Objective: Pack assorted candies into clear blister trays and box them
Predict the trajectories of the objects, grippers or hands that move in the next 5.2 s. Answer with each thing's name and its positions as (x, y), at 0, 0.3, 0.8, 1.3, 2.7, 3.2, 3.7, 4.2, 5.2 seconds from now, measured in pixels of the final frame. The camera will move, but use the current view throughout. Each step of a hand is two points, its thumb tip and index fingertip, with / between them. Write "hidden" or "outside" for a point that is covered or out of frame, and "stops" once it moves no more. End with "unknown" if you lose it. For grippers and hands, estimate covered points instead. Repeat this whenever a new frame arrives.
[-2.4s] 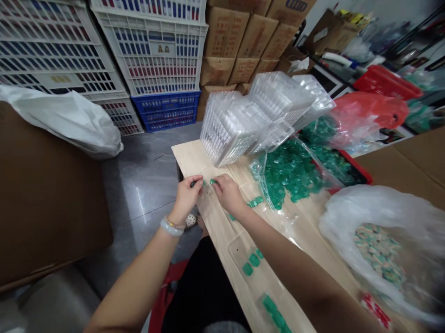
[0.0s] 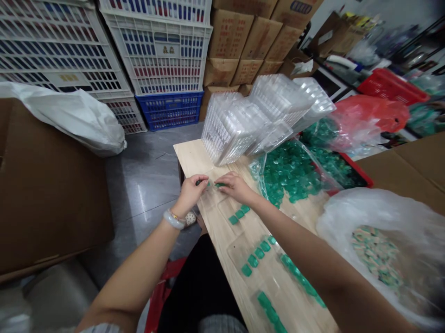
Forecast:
handful of green candies: (202, 182) (204, 182) (220, 186) (202, 186) (223, 191) (241, 196) (256, 196) (280, 200) (296, 216)
left hand: (210, 181)/(210, 178) (208, 180)/(212, 176) (229, 178)/(227, 182) (212, 177)/(210, 179) (231, 193)/(234, 183) (244, 199)/(249, 197) (270, 205)/(266, 204) (288, 193)/(275, 202) (309, 216)/(293, 221)
right hand: (219, 188)/(214, 183) (222, 180)/(218, 178) (226, 183)/(221, 177) (223, 186)/(220, 182) (235, 191)/(234, 193) (256, 199)/(260, 203) (302, 195)/(301, 198) (289, 202)/(285, 207) (367, 169)/(358, 172)

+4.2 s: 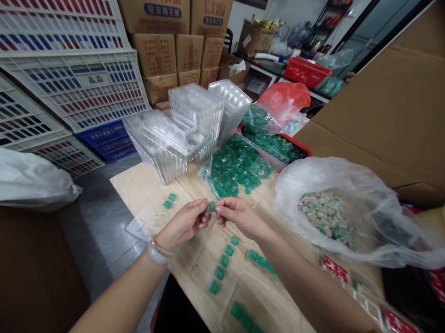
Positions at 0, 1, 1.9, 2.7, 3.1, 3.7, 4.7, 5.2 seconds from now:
handful of green candies: (209, 209) (222, 221) hidden (144, 230) (154, 222) hidden hidden hidden
left hand: (211, 200)/(209, 211) (230, 218)/(222, 226) (151, 238)/(152, 236) (143, 232)/(150, 222) (146, 230)/(153, 221) (153, 225)/(162, 213) (237, 191)/(237, 190) (241, 197)/(243, 193)
right hand: (215, 208)/(218, 213) (282, 150)/(279, 154) (161, 231)/(157, 228) (148, 232)/(141, 229) (160, 221)/(161, 218) (160, 220)/(162, 218) (245, 193)/(240, 188) (238, 199)/(241, 196)

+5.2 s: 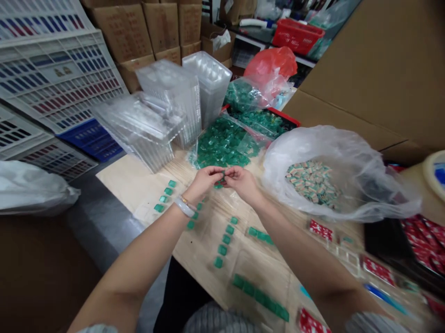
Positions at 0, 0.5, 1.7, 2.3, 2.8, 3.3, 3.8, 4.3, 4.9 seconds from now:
clear blister tray with green candies: (261, 296) (261, 296) (261, 296) (261, 296) (261, 296) (261, 296) (261, 296) (261, 296) (256, 287)
left hand: (225, 176)/(228, 172) (188, 213)/(192, 201) (137, 229)/(143, 221) unknown
right hand: (223, 178)/(226, 175) (187, 210)/(192, 208) (149, 228)/(144, 218) (251, 145)/(250, 137) unknown

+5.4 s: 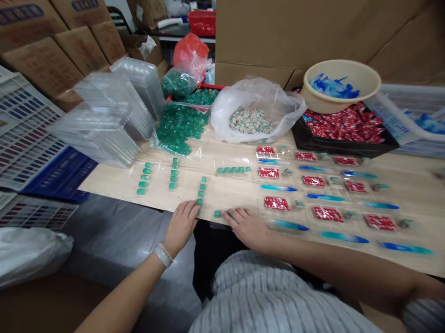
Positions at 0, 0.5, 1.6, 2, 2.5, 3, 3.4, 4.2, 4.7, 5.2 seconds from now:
clear blister tray with green candies: (174, 174) (174, 174) (174, 174) (174, 174) (174, 174) (174, 174) (174, 174) (187, 186) (173, 182) (247, 145)
clear blister tray with green candies: (201, 195) (198, 187) (250, 190) (256, 182) (281, 172) (301, 142) (287, 181) (280, 180) stops
clear blister tray with green candies: (233, 214) (302, 207) (286, 217) stops
left hand: (196, 219)/(201, 208) (192, 209)/(195, 191) (246, 198)/(248, 189) (254, 187)/(254, 180) (269, 170)/(267, 165) (292, 156)/(279, 156) (280, 188)/(282, 175) (201, 217)/(191, 199) (165, 205)/(164, 200) (247, 161)/(244, 158)
right hand: (236, 226)/(223, 214) (308, 218)/(307, 199) (286, 230)/(274, 218) (302, 208)/(299, 198) (304, 175)/(303, 174) (317, 152)/(308, 154) (299, 176)/(296, 172) (210, 195)/(207, 189) (216, 190)/(211, 184) (277, 158)/(269, 160)

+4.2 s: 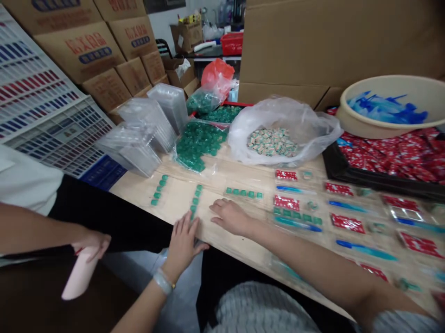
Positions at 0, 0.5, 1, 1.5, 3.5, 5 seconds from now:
clear blister tray with green candies: (159, 190) (159, 190) (159, 190) (159, 190) (246, 178) (378, 239)
clear blister tray with green candies: (195, 202) (181, 198) (257, 170) (296, 181) (291, 183) (291, 183)
clear blister tray with green candies: (244, 193) (244, 193) (244, 193) (244, 193) (393, 193) (364, 208)
left hand: (203, 238)/(196, 217) (167, 225)/(168, 218) (256, 191)/(253, 187) (296, 187)/(297, 176) (263, 187)/(258, 180) (360, 255)/(372, 247)
right hand: (214, 218)/(212, 210) (221, 214)/(217, 207) (292, 193)/(283, 191) (317, 165)/(322, 168) (410, 192)/(404, 189) (406, 241)/(410, 247)

